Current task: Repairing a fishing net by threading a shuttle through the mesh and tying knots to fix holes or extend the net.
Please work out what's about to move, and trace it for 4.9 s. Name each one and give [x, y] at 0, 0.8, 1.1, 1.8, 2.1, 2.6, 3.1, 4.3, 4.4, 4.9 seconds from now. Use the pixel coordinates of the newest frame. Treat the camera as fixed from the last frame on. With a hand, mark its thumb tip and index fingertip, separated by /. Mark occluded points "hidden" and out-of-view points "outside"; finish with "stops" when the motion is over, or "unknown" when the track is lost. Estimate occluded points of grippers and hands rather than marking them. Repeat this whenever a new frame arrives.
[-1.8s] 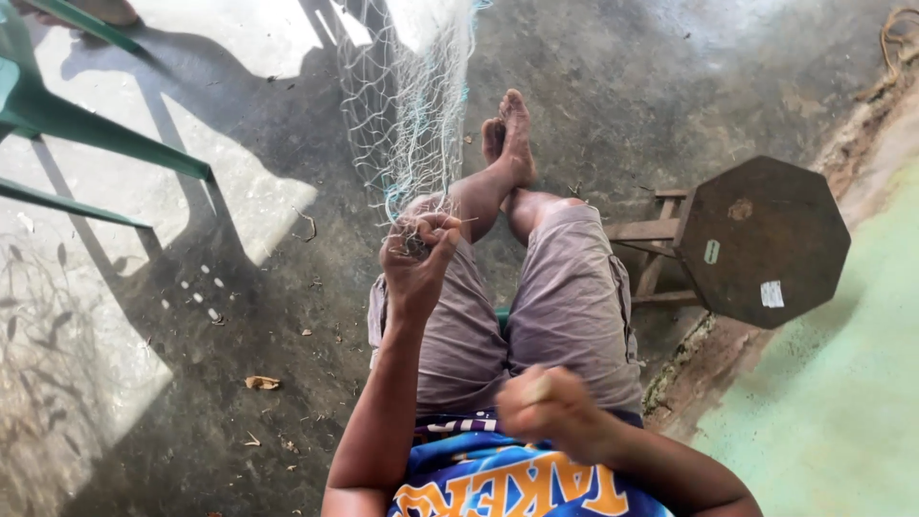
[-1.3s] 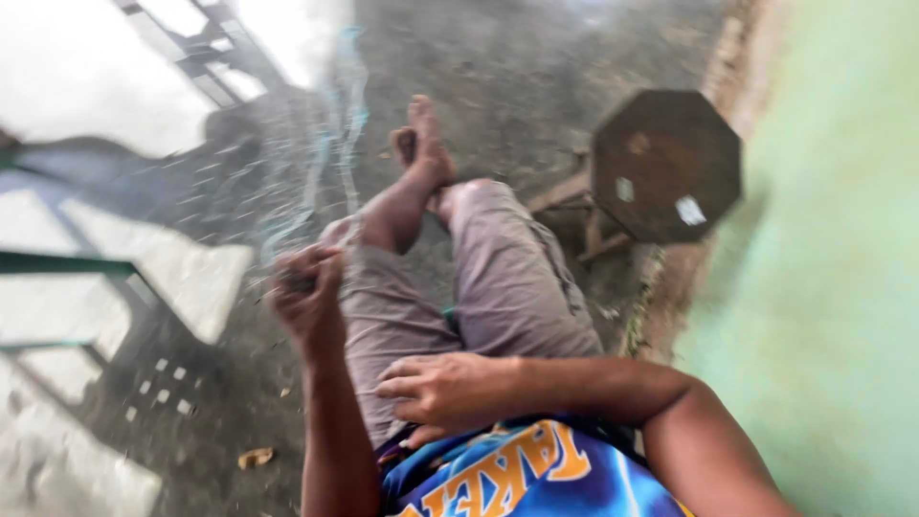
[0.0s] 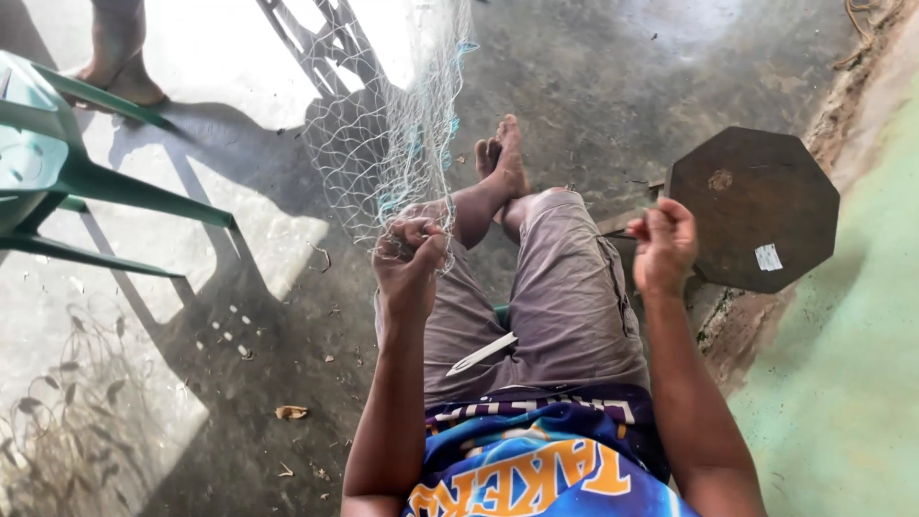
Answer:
white and blue fishing net: [395, 144] [380, 143] [382, 148] [379, 157] [381, 157] [379, 156] [377, 157] [339, 135] [351, 122] [377, 104]
white netting shuttle: [482, 353] [482, 353] [482, 353] [482, 353] [482, 353] [482, 353] [482, 353] [676, 274] [734, 272] [642, 195]
small metal clipper: [620, 233] [461, 227] [458, 228] [451, 227] [451, 226] [452, 228] hidden hidden [678, 219] [678, 219]
left hand: [446, 234]/[418, 245] [451, 231]/[426, 237] [453, 233]/[427, 240] [448, 240]/[422, 244] [444, 242]/[419, 246] [444, 241]/[420, 248] [411, 244]/[384, 255] [378, 219]/[368, 224] [396, 212]/[386, 219] [410, 220]/[405, 228]
right hand: [653, 212]/[663, 204] [458, 239]/[461, 225] [456, 241]/[458, 228] [444, 235]/[446, 232] [445, 235]/[446, 233] [453, 233]/[451, 231] [624, 177]/[640, 163] [681, 292]/[669, 274] [736, 288]/[736, 270] [637, 207]/[621, 194]

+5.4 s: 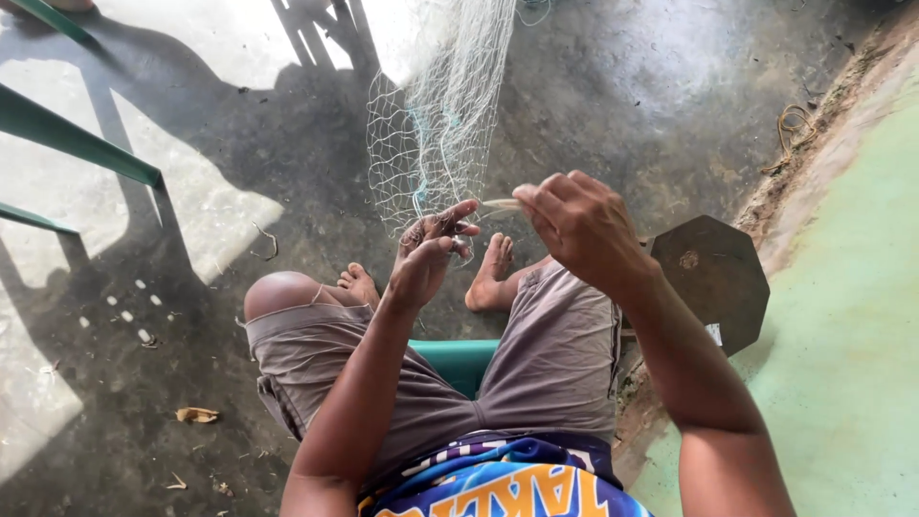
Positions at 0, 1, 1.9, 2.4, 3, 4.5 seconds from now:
white and blue fishing net: [438, 129] [420, 126] [429, 140] [422, 140] [419, 138] [407, 141]
white netting shuttle: [517, 204] [455, 224] [461, 321] [477, 287] [472, 235] [535, 231]
left hand: [451, 243]/[453, 231] [450, 252]/[420, 261] [443, 241]/[424, 252] [450, 233]/[423, 245] [447, 234]/[421, 246] [421, 235]/[402, 248]
right hand: [523, 208]/[523, 201] [456, 229]/[459, 210] [466, 311]/[454, 307] [478, 278]/[469, 277] [474, 237]/[470, 234] [511, 247]/[501, 241]

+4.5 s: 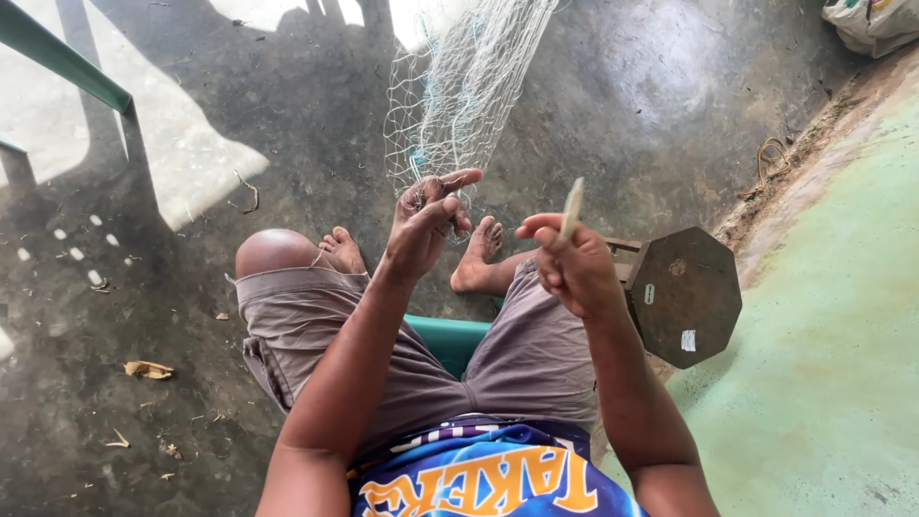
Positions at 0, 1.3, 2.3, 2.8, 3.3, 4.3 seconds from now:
white and blue fishing net: [457, 101] [462, 117] [455, 113] [444, 72] [435, 36] [442, 76]
white netting shuttle: [570, 215] [500, 296] [499, 301] [555, 232] [563, 214] [577, 196]
left hand: [455, 202]/[430, 214] [455, 224]/[437, 226] [466, 221]/[436, 220] [451, 166]/[446, 158] [419, 156]/[421, 150] [457, 180]/[446, 179]
right hand: [544, 228]/[533, 221] [481, 288]/[471, 283] [481, 295]/[470, 292] [529, 225]/[518, 227] [539, 214]/[529, 215] [545, 190]/[534, 195]

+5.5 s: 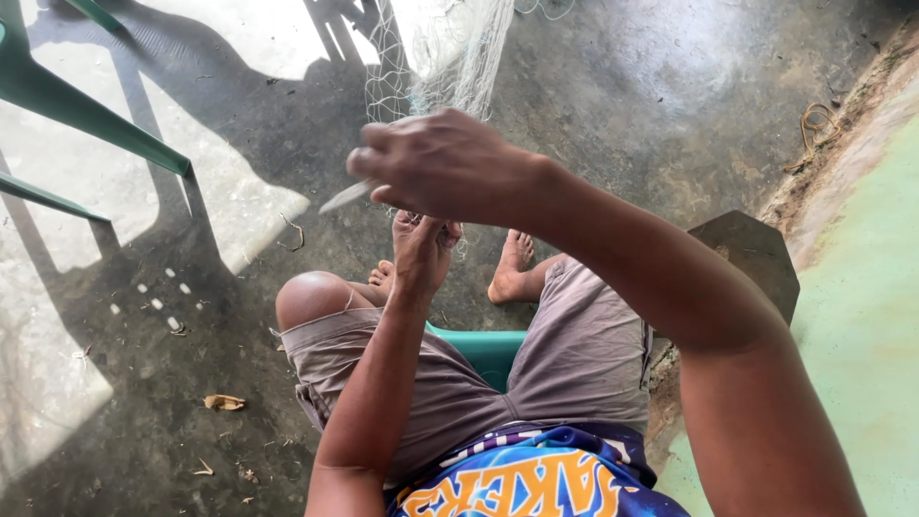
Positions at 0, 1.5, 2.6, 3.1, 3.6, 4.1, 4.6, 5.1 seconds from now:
white and blue fishing net: [438, 72] [440, 98] [444, 103] [437, 99] [432, 104] [423, 106] stops
white netting shuttle: [356, 191] [494, 199] [506, 209] [545, 228] [549, 224] [488, 214] [475, 202] [467, 200]
left hand: [452, 205]/[444, 211] [451, 197]/[449, 195] [458, 191]/[453, 188] [475, 201]/[447, 180] [458, 190]/[442, 183] [447, 193]/[431, 185] stops
right hand: [375, 188]/[367, 178] [490, 205]/[487, 200] [519, 224]/[519, 208] [573, 235]/[564, 223] [572, 220]/[561, 208] [489, 213]/[484, 202] [479, 207]/[471, 200] [470, 204]/[462, 197]

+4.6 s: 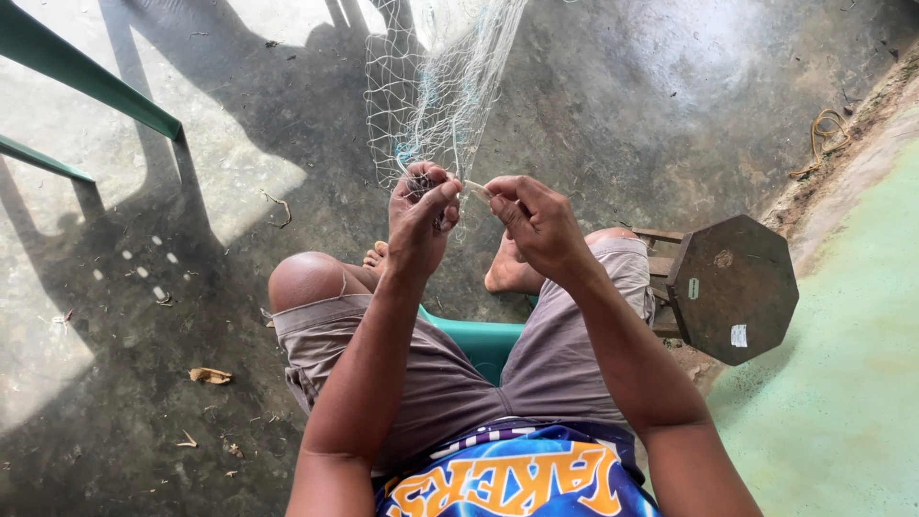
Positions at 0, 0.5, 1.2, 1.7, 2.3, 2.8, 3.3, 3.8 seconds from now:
white and blue fishing net: [435, 89] [435, 86] [441, 76] [446, 64] [436, 84] [444, 88] [447, 98] [448, 108]
white netting shuttle: [488, 192] [481, 190] [472, 179] [451, 170] [567, 219] [525, 270] [498, 293] [477, 315]
left hand: [454, 182]/[437, 171] [455, 183]/[438, 172] [463, 185]/[441, 172] [464, 181]/[446, 171] [458, 182]/[437, 171] [469, 198]/[452, 179] [472, 212]/[454, 185] [468, 214]/[461, 201]
right hand: [492, 197]/[485, 190] [484, 194]/[476, 186] [475, 178]/[473, 176] [449, 180]/[458, 156] [594, 235]/[577, 216] [544, 256]/[528, 247] [481, 278]/[471, 269] [461, 314]/[452, 318]

